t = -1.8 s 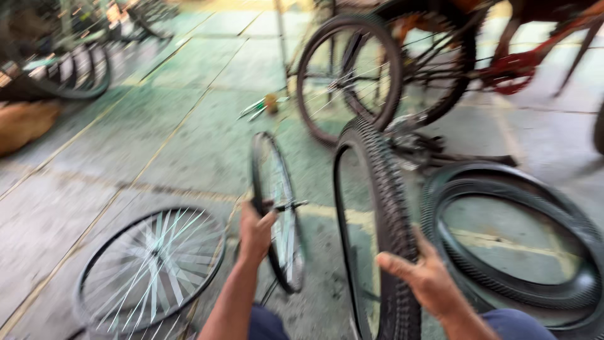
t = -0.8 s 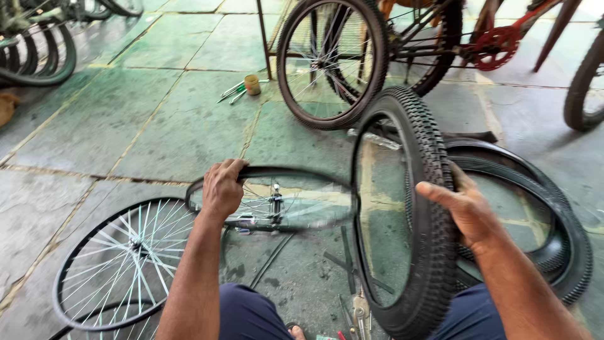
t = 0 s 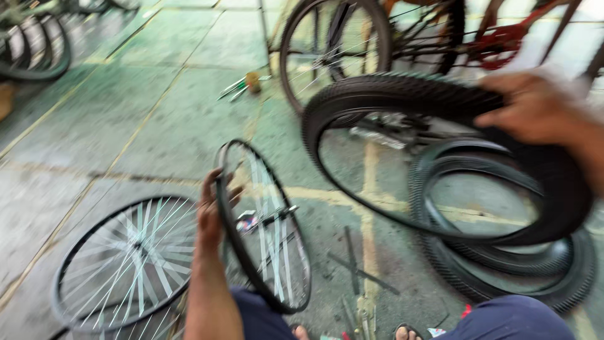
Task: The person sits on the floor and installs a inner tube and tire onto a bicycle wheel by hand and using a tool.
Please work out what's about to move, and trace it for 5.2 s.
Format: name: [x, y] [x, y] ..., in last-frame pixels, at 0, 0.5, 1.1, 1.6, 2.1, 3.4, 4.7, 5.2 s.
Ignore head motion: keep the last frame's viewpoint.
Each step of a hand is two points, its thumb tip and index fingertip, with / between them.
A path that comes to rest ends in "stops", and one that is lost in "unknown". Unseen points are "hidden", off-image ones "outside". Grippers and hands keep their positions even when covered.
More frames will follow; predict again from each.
black spoked bicycle wheel rim: [264, 223] [262, 222] [264, 219] [272, 217] [305, 186] [351, 208] [387, 190] [400, 194]
black knobby bicycle tire: [444, 159] [439, 189] [400, 208] [400, 205] [392, 198] [387, 200] [428, 199] [441, 207]
left hand: [228, 192]/[217, 169] [238, 189]/[229, 164] [243, 189]/[240, 168] [273, 190]/[261, 180] [290, 186]/[280, 156] [367, 165]/[355, 163] [425, 123]/[415, 130] [412, 119]/[410, 130]
right hand: [474, 121]/[478, 80] [487, 149]/[448, 130] [409, 169]/[410, 133] [433, 154]/[429, 152] [421, 152]/[420, 149] [399, 189]/[405, 169] [469, 205]/[462, 180] [499, 215]/[488, 193]

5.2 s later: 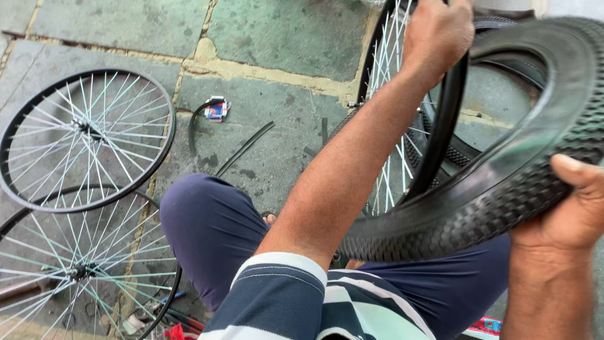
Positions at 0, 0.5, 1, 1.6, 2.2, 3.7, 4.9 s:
black spoked bicycle wheel rim: [415, 111] [397, 114] [355, 113] [348, 126] [398, 116] [395, 155] [398, 150]
black knobby bicycle tire: [477, 142] [457, 141] [447, 144] [435, 143] [444, 135] [413, 162] [424, 153]
left hand: [463, 0]/[452, 19] outside [366, 30]/[369, 45] [363, 54]/[365, 68] [476, 48]/[459, 61] [410, 261]/[375, 159] [375, 226]/[368, 180]
right hand: [558, 164]/[548, 130] [512, 192]/[499, 165] [482, 199]/[464, 170] [478, 195]/[460, 168] [490, 193]/[485, 151] [477, 133]/[450, 109] [445, 96]/[443, 67]

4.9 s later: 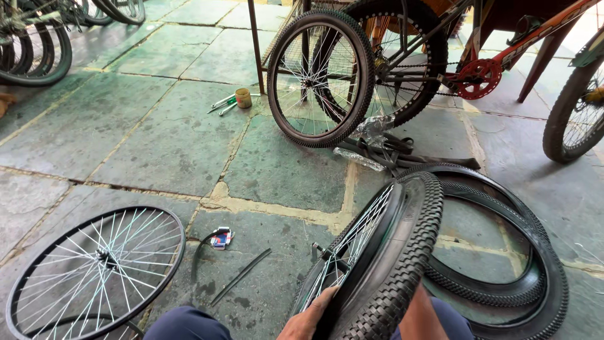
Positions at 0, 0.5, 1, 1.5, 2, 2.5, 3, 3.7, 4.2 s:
black spoked bicycle wheel rim: [357, 257] [388, 255] [374, 266] [361, 266] [350, 252] [291, 245] [291, 223] [287, 243] [294, 227]
black knobby bicycle tire: [377, 260] [397, 252] [374, 247] [362, 248] [346, 248] [286, 258] [291, 234] [285, 245] [291, 226]
left hand: [339, 329]/[334, 284] outside/[324, 284] [324, 322]/[332, 286] [341, 282]/[334, 262] [309, 264]/[315, 242] [209, 221]/[224, 227] [215, 228]/[223, 234] [206, 272]/[211, 270] [227, 277]/[227, 271]
right hand: [386, 214]/[385, 194] [405, 225]/[413, 205] [388, 231]/[396, 212] [376, 233]/[371, 219] [357, 222]/[356, 209] [312, 300]/[327, 286] [305, 270]/[322, 256] [317, 278]/[321, 268] outside

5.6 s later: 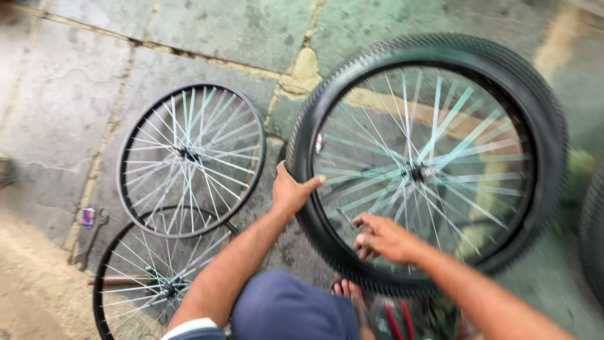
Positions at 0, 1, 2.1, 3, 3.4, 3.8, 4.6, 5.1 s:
black spoked bicycle wheel rim: [420, 170] [438, 192] [442, 181] [452, 178] [455, 182] [453, 182] [448, 178] [431, 172]
black knobby bicycle tire: [425, 165] [435, 176] [433, 166] [442, 164] [446, 171] [445, 168] [438, 179] [424, 166]
flat metal tire lever: [349, 220] [273, 252] [352, 241] [369, 293] [381, 275] [366, 292] [382, 304] [391, 313]
left hand: [324, 180]/[283, 158] [325, 186]/[303, 163] [335, 223]/[312, 202] [343, 235]/[321, 209] [354, 252]/[335, 231] [349, 250]/[338, 230] [351, 221]/[326, 203] [337, 212]/[313, 183]
right hand: [361, 239]/[354, 227] [280, 231]/[272, 238] [355, 242]/[354, 253] [377, 308]/[381, 298] [387, 275]/[391, 281] [361, 301]/[361, 310] outside/[422, 327] outside

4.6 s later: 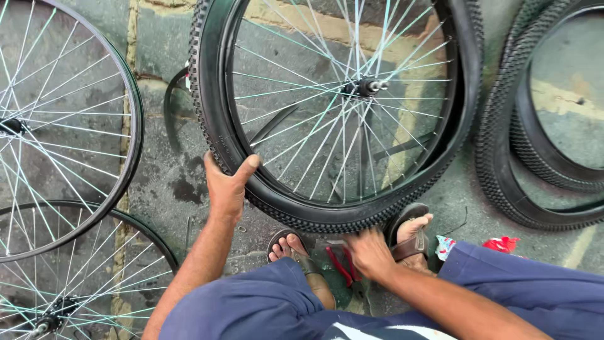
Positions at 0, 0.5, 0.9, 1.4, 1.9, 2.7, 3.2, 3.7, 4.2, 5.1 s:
black spoked bicycle wheel rim: [347, 87] [331, 82] [352, 80] [367, 92] [364, 91] [370, 82] [369, 83] [371, 72] [354, 77] [358, 72]
black knobby bicycle tire: [338, 90] [323, 78] [355, 66] [358, 75] [349, 71] [359, 65] [358, 67] [359, 60] [354, 69] [359, 95]
small steel spanner: hidden [350, 255] [297, 192] [281, 176] [271, 190] [323, 183] [306, 189] [301, 204] [343, 250] [400, 217]
left hand: [256, 160]/[224, 147] [237, 154]/[200, 126] [258, 166]/[224, 153] [260, 166]/[233, 150] [256, 165]/[234, 141] [270, 165]/[215, 153] [273, 174]/[223, 152] [277, 174]/[219, 154] [269, 166]/[208, 157] [323, 224]/[328, 206]
right hand: [353, 249]/[347, 237] [362, 263]/[364, 255] [314, 205]/[306, 198] [292, 178]/[285, 185] [268, 199]/[269, 206] [329, 192]/[319, 180] [317, 190]/[316, 195] [295, 215]/[297, 222] [359, 258]/[364, 252] outside/[438, 315]

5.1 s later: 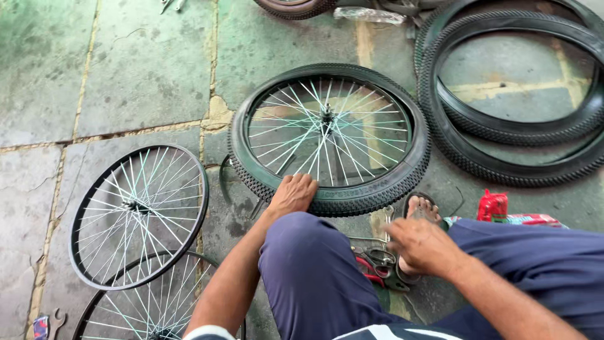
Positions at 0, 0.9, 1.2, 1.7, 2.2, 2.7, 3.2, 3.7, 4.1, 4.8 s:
red inner tube packet: [492, 206] [492, 206] [495, 226] outside [386, 203] [366, 208] [368, 207] [370, 202] [371, 201] [335, 187]
left hand: [309, 200]/[311, 189] [279, 240]/[263, 218] [274, 245]/[261, 223] [379, 208]/[361, 175] [364, 206]/[362, 199] [375, 194]/[357, 204] [381, 196]/[361, 201] [378, 189]/[376, 198] [375, 196]/[358, 201] [337, 179]/[331, 182]
right hand: [387, 251]/[381, 231] [498, 231]/[514, 233] [466, 235]/[489, 229] outside [393, 206]/[387, 214] [369, 223]/[363, 208] [373, 218]/[367, 209] [368, 205]/[377, 203] [375, 200]/[378, 197] [362, 254]/[361, 249]

